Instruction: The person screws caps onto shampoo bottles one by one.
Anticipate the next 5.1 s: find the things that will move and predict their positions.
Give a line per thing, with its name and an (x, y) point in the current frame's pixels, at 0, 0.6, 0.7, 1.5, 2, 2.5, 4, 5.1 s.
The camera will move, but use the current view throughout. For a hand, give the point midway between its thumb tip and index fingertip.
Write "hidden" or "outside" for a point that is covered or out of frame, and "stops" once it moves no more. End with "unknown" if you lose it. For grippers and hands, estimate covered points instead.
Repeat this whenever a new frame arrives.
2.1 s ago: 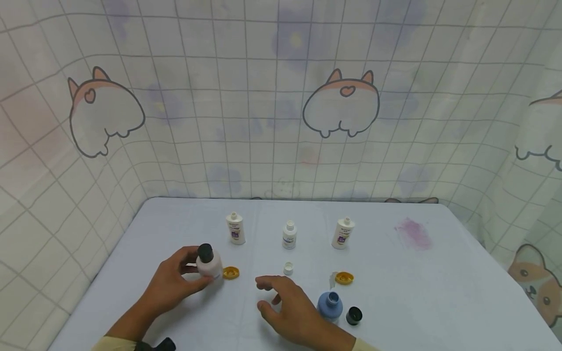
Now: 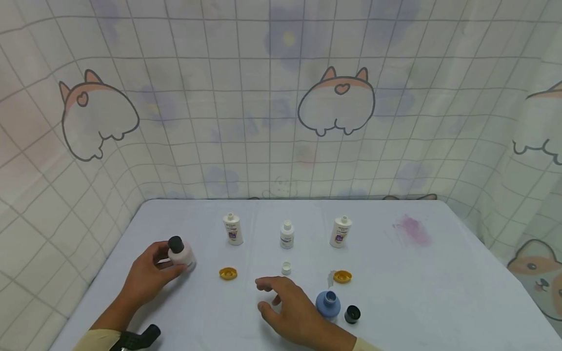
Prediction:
left hand: (185, 253) (179, 251) (179, 251) (177, 250) (170, 244) (178, 237) (235, 271) (255, 283)
right hand: (256, 288) (257, 289) (257, 289) (257, 289) (256, 291) (257, 292) (272, 279) (292, 276)

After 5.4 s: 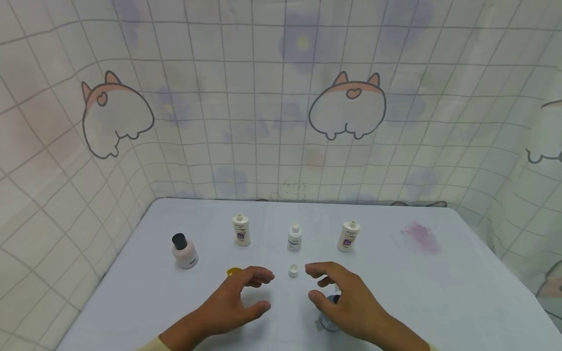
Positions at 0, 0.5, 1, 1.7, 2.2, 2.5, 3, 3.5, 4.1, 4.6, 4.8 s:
left hand: (271, 285) (281, 289) (290, 294) (300, 301) (305, 303) (307, 302) (313, 304) (316, 304) (321, 303) (328, 303) (329, 303)
right hand: (306, 277) (313, 277) (322, 279) (332, 282) (339, 284) (342, 285) (348, 289) (351, 295) (351, 302) (350, 309) (350, 310)

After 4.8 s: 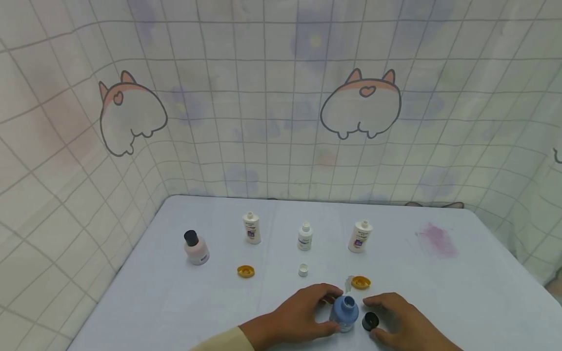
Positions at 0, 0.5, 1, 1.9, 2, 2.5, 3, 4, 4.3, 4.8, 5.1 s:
black screw cap: (371, 322) (370, 319) (374, 308) (363, 300) (362, 300) (360, 297) (358, 300) (355, 297) (351, 296) stops
right hand: (360, 312) (361, 312) (365, 302) (357, 294) (356, 295) (353, 292) (352, 295) (347, 292) (344, 292) stops

